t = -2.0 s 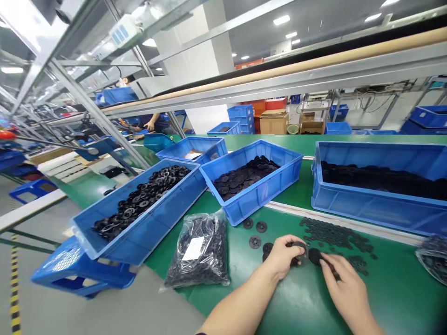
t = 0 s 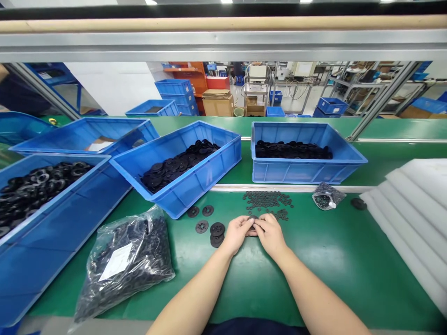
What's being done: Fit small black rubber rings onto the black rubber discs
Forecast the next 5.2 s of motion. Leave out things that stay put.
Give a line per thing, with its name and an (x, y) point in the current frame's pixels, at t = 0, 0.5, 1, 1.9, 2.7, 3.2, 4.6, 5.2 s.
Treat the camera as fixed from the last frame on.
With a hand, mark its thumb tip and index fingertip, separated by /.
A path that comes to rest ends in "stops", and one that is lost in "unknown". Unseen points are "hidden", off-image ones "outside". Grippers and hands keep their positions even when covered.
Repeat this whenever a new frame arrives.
black rubber disc: (251, 223) (222, 208) hidden hidden hidden hidden hidden hidden
black rubber disc: (208, 210) (208, 210) (207, 210) (251, 222) hidden hidden hidden hidden
stack of black rubber discs: (217, 234) (217, 234) (217, 234) (217, 234) (217, 234) (218, 232) (224, 213) (232, 217)
left hand: (255, 220)/(254, 221) (227, 206)/(222, 207) (211, 210)/(205, 209) (256, 219)/(251, 223) (209, 216)/(205, 212) (224, 230)/(220, 222) (232, 210)/(232, 207) (237, 218)/(235, 219)
right hand: (255, 222)/(250, 223) (272, 216)/(274, 209) (272, 217)/(268, 214) (256, 225)/(251, 225) (266, 219)/(265, 211) (270, 217)/(267, 217) (272, 221)/(276, 214) (271, 220)/(270, 218)

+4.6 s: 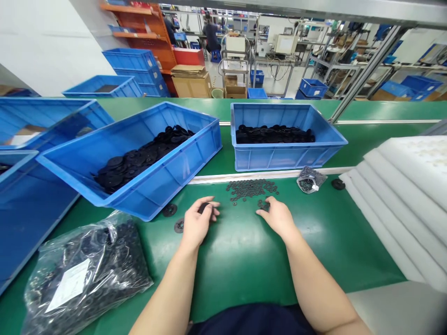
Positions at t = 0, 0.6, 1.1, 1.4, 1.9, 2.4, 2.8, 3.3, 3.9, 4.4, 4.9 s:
stack of black rubber discs: (205, 209) (216, 212) (225, 208) (227, 209) (233, 214) (234, 216) (214, 210) (181, 231) (227, 217) (232, 225) (214, 217)
black rubber disc: hidden hidden (198, 235) (198, 235) (198, 235) (198, 235) (198, 235) (198, 235) (198, 235) (198, 235) (205, 220)
small black rubber ring: hidden (256, 206) (252, 207) (247, 208) (245, 212) hidden hidden hidden hidden hidden hidden
left hand: (214, 205)/(215, 201) (221, 212)/(219, 213) (227, 205)/(226, 206) (230, 209)/(230, 204) (238, 212)/(235, 205) (239, 213)/(238, 215) (217, 203)/(214, 205) (190, 230)/(184, 226) (233, 213)/(228, 212) (237, 222)/(234, 223) (219, 213)/(215, 214)
right hand: (258, 210)/(262, 203) (257, 209)/(256, 207) (249, 210)/(247, 208) (246, 212)/(244, 210) (245, 214)/(242, 211) (240, 218)/(235, 216) (251, 210)/(252, 204) (257, 211)/(255, 210) (244, 216)/(239, 217) (238, 221)/(232, 226) (251, 211)/(251, 203)

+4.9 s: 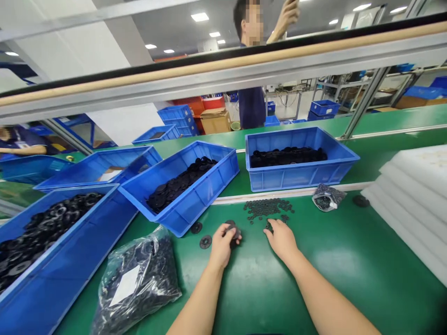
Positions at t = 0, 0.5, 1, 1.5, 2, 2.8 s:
stack of black rubber discs: (232, 233) (231, 225) (250, 231) (251, 234) (250, 233) (161, 189)
black rubber disc: (225, 237) (231, 225) (253, 230) (254, 232) (252, 231) hidden
small black rubber ring: hidden (268, 225) (262, 227) (257, 230) hidden hidden
left hand: (237, 229)/(234, 230) (235, 226)/(233, 222) (251, 227)/(247, 230) (254, 230)/(254, 230) (256, 233)/(253, 234) (174, 186)/(163, 185)
right hand: (267, 229)/(267, 222) (269, 228)/(268, 227) (262, 229)/(260, 229) (257, 232)/(260, 233) (258, 230)/(259, 231) (259, 246)/(257, 246)

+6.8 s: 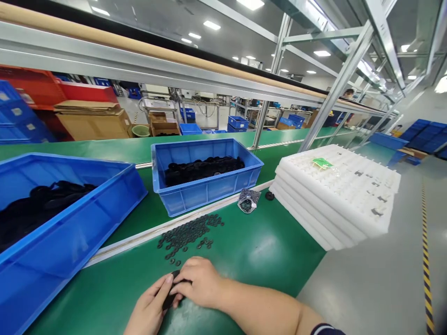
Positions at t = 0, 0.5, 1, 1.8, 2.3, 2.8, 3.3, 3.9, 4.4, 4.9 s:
blue plastic bin of black discs: (205, 174) (205, 174) (205, 174) (205, 174) (205, 174) (205, 174) (222, 172) (215, 168) stops
black rubber disc: (173, 283) (159, 284) (144, 285) (59, 268) hidden hidden hidden hidden hidden hidden
right hand: (165, 290)/(169, 287) (173, 277)/(176, 265) (204, 252)/(202, 250) (196, 261)/(196, 263) (197, 261)/(194, 263) (197, 262)/(194, 263) (194, 262)/(191, 260) (199, 246)/(195, 248) (219, 216)/(217, 213) (217, 174)/(232, 162)

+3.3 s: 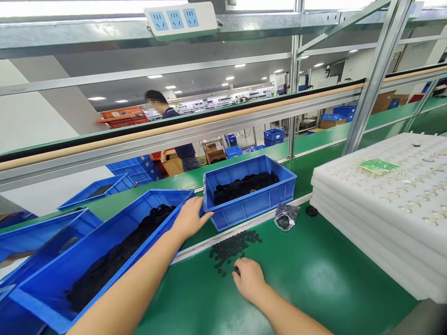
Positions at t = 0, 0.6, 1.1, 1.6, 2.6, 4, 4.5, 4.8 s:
handful of black rubber discs: hidden hidden hidden hidden (241, 203) (186, 223) (170, 286) (170, 293)
left hand: (208, 212)/(204, 200) (229, 215)/(223, 218) (226, 231)/(229, 233) (227, 233)/(231, 235) (246, 214)/(231, 195) (196, 235)/(186, 215) (167, 304)/(161, 288) (165, 301)/(151, 296)
right hand: (236, 274)/(234, 273) (239, 260)/(236, 262) (251, 233)/(250, 230) (250, 192)/(264, 178) (233, 198)/(237, 194) unknown

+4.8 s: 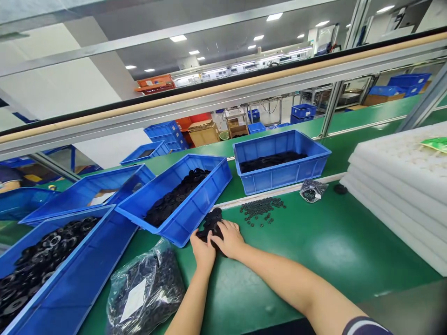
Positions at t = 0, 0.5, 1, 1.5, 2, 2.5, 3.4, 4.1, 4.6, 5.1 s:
black rubber disc: hidden (198, 234) (247, 222) (254, 230) (231, 223) (236, 222) hidden hidden hidden hidden
black rubber disc: hidden hidden hidden hidden (244, 236) (244, 236) (244, 236) (244, 236) (244, 231) (253, 230)
left hand: (209, 232)/(199, 227) (207, 230)/(197, 226) (248, 217)/(251, 215) (254, 222)/(259, 223) (233, 218)/(234, 215) (239, 220)/(237, 221) (251, 221)/(251, 227) (230, 216)/(228, 217) (245, 234)/(242, 229) (254, 223)/(255, 229)
right hand: (212, 237)/(216, 224) (267, 224)/(266, 222) (270, 221)/(267, 221) (255, 229)/(252, 231) (273, 222)/(273, 219) (273, 218)/(272, 218) (255, 233)/(253, 232) (262, 227)/(260, 224) (263, 225)/(261, 226) (256, 230)/(252, 231)

